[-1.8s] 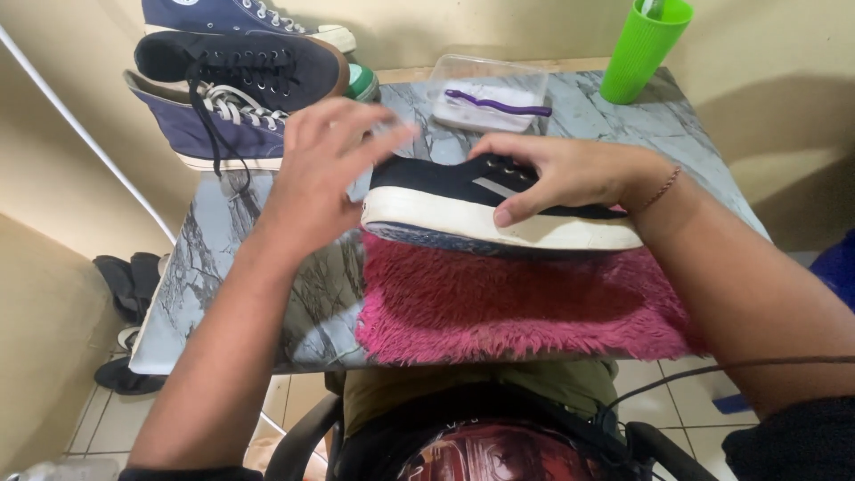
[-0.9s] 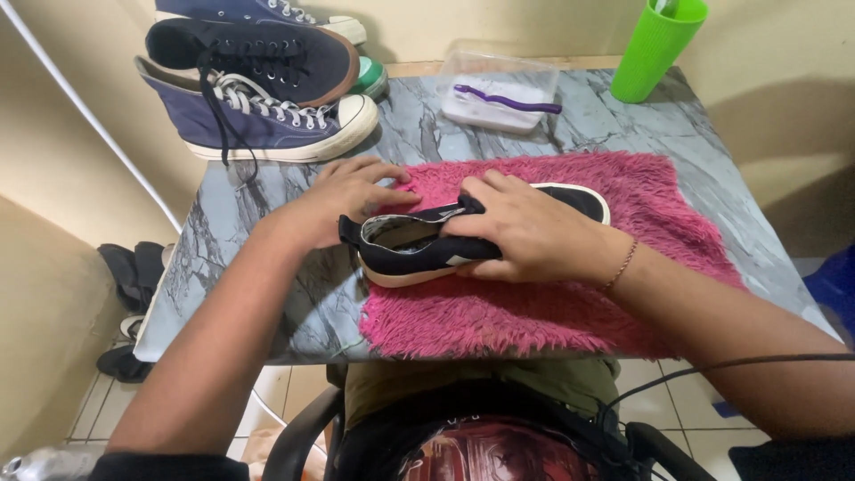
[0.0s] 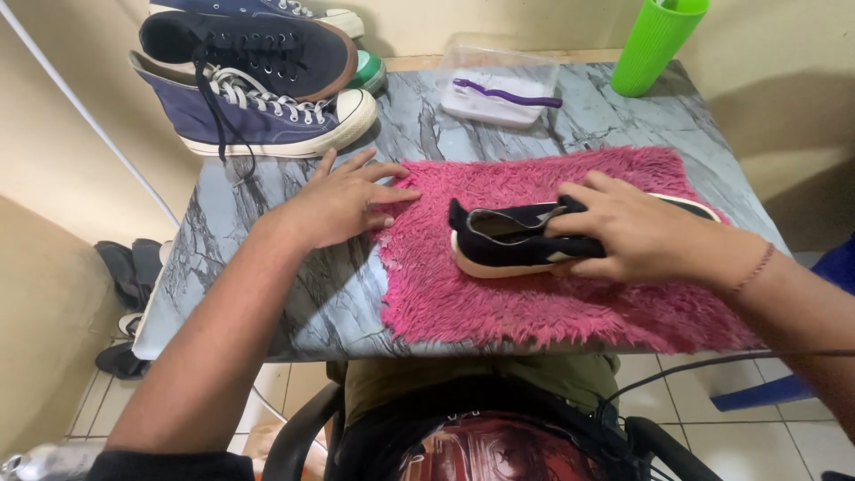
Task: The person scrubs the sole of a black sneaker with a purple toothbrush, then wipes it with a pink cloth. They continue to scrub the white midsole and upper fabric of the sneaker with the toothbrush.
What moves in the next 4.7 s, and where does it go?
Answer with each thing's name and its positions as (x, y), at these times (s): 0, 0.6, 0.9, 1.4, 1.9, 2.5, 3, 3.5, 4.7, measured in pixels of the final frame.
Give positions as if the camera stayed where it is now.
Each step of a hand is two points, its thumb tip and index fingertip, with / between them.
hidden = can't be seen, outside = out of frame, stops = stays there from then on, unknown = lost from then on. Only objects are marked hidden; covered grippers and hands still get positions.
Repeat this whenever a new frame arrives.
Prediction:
black sneaker with white midsole and grey stripe: (577, 237) (655, 240) (604, 217) (512, 226) (602, 226) (623, 187) (538, 198) (522, 166) (518, 167)
fluffy pink cloth: (561, 283) (553, 263) stops
left hand: (390, 228)/(422, 197) (386, 229)/(421, 198) (392, 228)/(424, 197) (390, 279)/(419, 188) (390, 279)/(419, 190) (411, 220)/(427, 175) (421, 184)/(488, 171) (430, 225)/(471, 158) (432, 222)/(459, 156)
right hand: (572, 274)/(551, 244) (664, 276)/(639, 241) (609, 248)/(604, 226) (513, 268)/(505, 244) (602, 261)/(582, 245) (636, 218)/(628, 181) (535, 226)/(526, 201) (543, 165)/(503, 122) (646, 60)/(630, 81)

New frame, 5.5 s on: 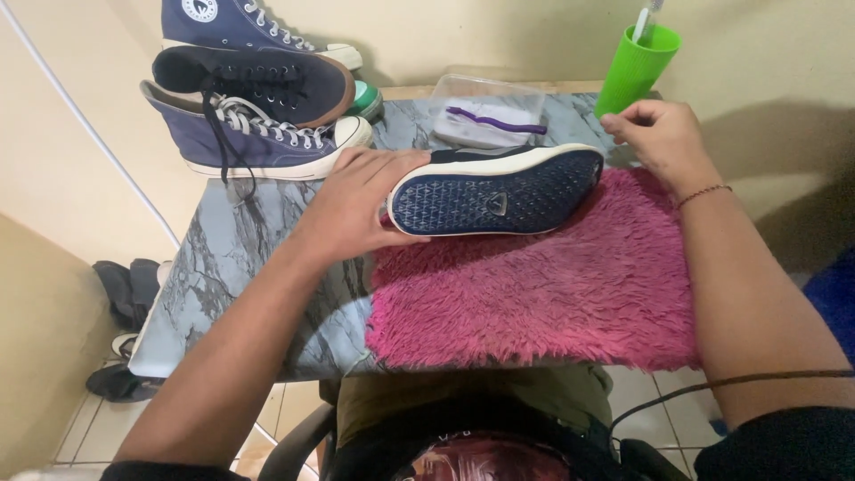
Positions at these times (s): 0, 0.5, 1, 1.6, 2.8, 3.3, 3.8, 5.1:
black sneaker with white midsole and grey stripe: (494, 191) (494, 193) (492, 196) (464, 189) (455, 206) (446, 202) (448, 199) (444, 212)
fluffy pink cloth: (532, 274) (532, 274) (554, 268) (548, 274) (482, 289) (469, 297) (477, 295) (473, 303)
left hand: (431, 246)/(429, 159) (428, 245)/(442, 166) (433, 252)/(450, 180) (418, 246)/(425, 159) (405, 260)/(414, 168) (399, 256)/(412, 168) (405, 259)/(410, 159) (403, 273)/(412, 174)
right hand: (602, 123)/(607, 132) (632, 119)/(628, 118) (627, 180)/(644, 181) (579, 173)/(574, 160) (485, 215)/(483, 197) (484, 207)/(478, 205) (477, 212)/(474, 209) (471, 209)/(474, 202)

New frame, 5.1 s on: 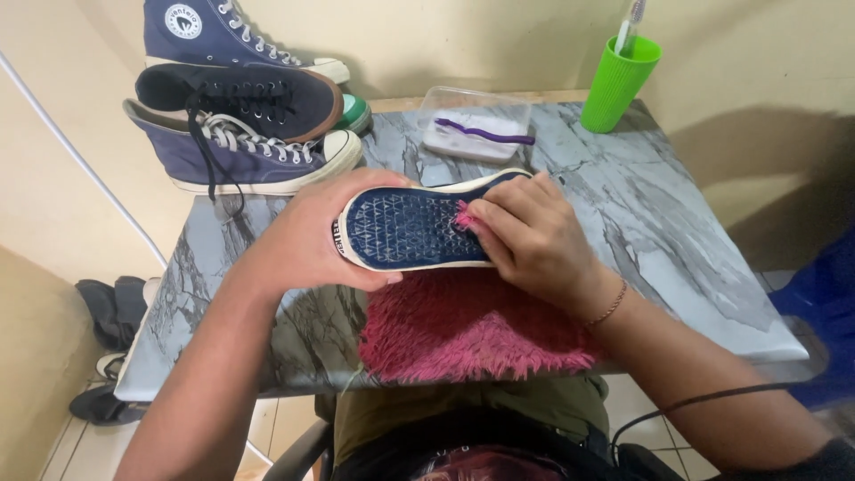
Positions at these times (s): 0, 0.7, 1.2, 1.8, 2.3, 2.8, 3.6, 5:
black sneaker with white midsole and grey stripe: (438, 224) (445, 220) (447, 221) (446, 212) (440, 210) (439, 215) (438, 214) (457, 226)
fluffy pink cloth: (470, 318) (477, 317) (478, 315) (516, 297) (534, 287) (519, 293) (507, 295) (529, 282)
left hand: (398, 287)/(405, 187) (405, 282)/(410, 182) (406, 281)/(411, 183) (402, 273)/(403, 173) (384, 260)/(395, 176) (377, 271)/(397, 185) (381, 279)/(395, 177) (403, 286)/(423, 203)
right hand: (464, 220)/(467, 213) (478, 216)/(480, 210) (475, 240)/(476, 235) (579, 158)/(570, 147) (655, 119)/(659, 109) (569, 161)/(566, 151) (536, 182)/(540, 164) (623, 147)/(629, 144)

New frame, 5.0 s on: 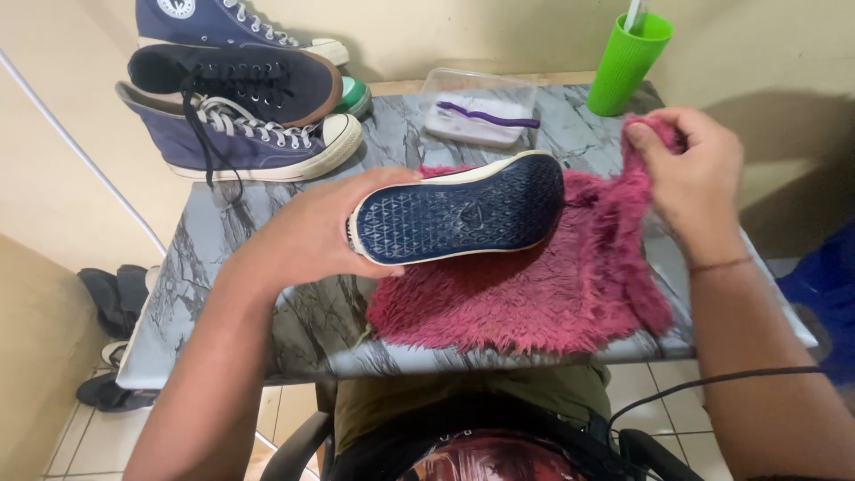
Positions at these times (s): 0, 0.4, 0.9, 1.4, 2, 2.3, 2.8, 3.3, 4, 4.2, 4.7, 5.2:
black sneaker with white midsole and grey stripe: (458, 214) (453, 210) (464, 240) (477, 249) (459, 203) (450, 194) (449, 187) (442, 185) (439, 214) (436, 210) (441, 217) (441, 217)
fluffy pink cloth: (532, 270) (557, 264) (551, 273) (537, 303) (545, 258) (547, 264) (538, 257) (520, 267) stops
purple toothbrush: (489, 118) (489, 118) (489, 118) (489, 118) (489, 118) (489, 118) (489, 118) (489, 118) (486, 119) (486, 119) (513, 122) (529, 86)
left hand: (404, 275)/(423, 190) (397, 276)/(417, 175) (395, 230)/(403, 204) (422, 234)/(380, 240) (395, 191)/(350, 224) (394, 182)/(359, 218) (391, 174)/(353, 212) (386, 164)/(337, 203) (384, 200)/(326, 207) (375, 197)/(326, 211) (373, 214)/(346, 237) (366, 213)/(359, 230)
right hand: (628, 131)/(634, 128) (669, 151)/(672, 116) (561, 182)/(563, 171) (545, 179)/(540, 158) (629, 208)/(648, 180) (653, 182)/(660, 192) (435, 386)/(401, 307) (524, 240)/(525, 228) (512, 131)/(517, 111) (524, 130)/(519, 121) (540, 120)/(546, 128) (574, 103)/(569, 112)

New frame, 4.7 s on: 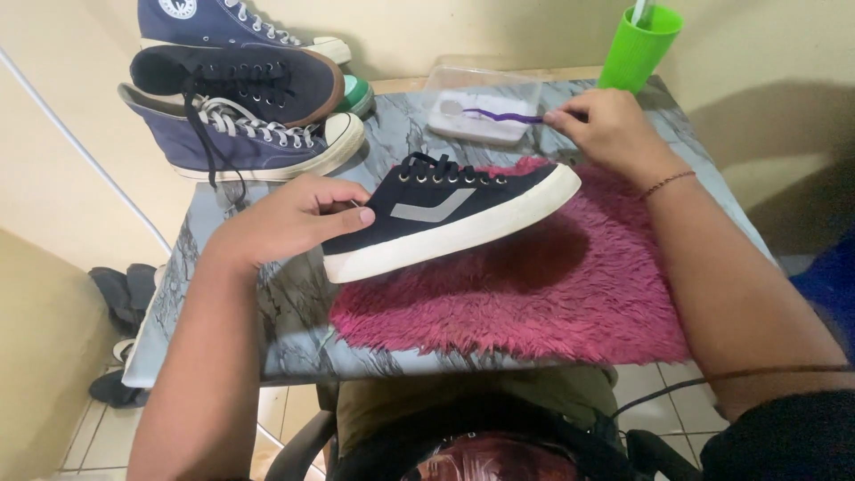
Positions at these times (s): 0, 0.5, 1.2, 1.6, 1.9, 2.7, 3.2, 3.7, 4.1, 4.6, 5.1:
black sneaker with white midsole and grey stripe: (445, 216) (444, 216) (440, 210) (441, 212) (431, 198) (431, 220) (429, 217) stops
purple toothbrush: (518, 118) (535, 81) (537, 114) (540, 111) (543, 108) (555, 92) (547, 106) (565, 122) (582, 115) (546, 231) (494, 284)
left hand: (376, 214)/(349, 236) (368, 212)/(362, 230) (374, 218)/(356, 228) (388, 216)/(323, 218) (372, 193)/(310, 210) (387, 238)/(379, 258) (390, 233)/(382, 260) (394, 236)/(359, 258) (396, 238)/(355, 257) (396, 241)/(353, 256) (394, 239)/(338, 248)
right hand: (546, 116)/(552, 124) (581, 97)/(576, 107) (580, 137)/(562, 134) (576, 116)/(584, 144) (578, 115)/(573, 133) (583, 126)/(574, 119) (577, 132)/(565, 121) (591, 145)/(586, 135) (608, 159)/(605, 149) (578, 279)/(567, 280) (534, 333)/(524, 297)

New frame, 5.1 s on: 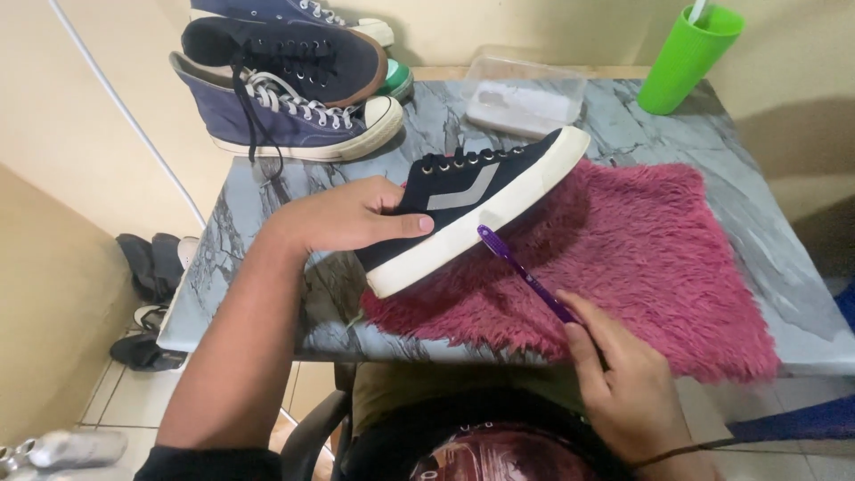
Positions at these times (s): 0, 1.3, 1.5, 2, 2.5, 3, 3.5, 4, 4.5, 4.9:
purple toothbrush: (530, 279) (565, 249) (543, 262) (490, 306) (562, 248) (581, 229) (618, 194) (596, 207) (608, 195) (606, 195)
left hand: (436, 226)/(379, 230) (429, 232)/(370, 221) (430, 233)/(381, 234) (429, 229)/(372, 223) (429, 230)/(369, 219) (430, 230)/(376, 228) (433, 235)/(393, 248) (436, 235)/(384, 237) (436, 235)/(390, 246) (434, 236)/(388, 244)
right hand: (569, 331)/(559, 295) (603, 302)/(598, 274) (579, 313)/(576, 278) (533, 354)/(524, 319) (594, 305)/(594, 271) (615, 282)/(612, 255) (659, 239)/(651, 208) (641, 248)/(635, 220) (649, 234)/(642, 206) (647, 235)/(640, 210)

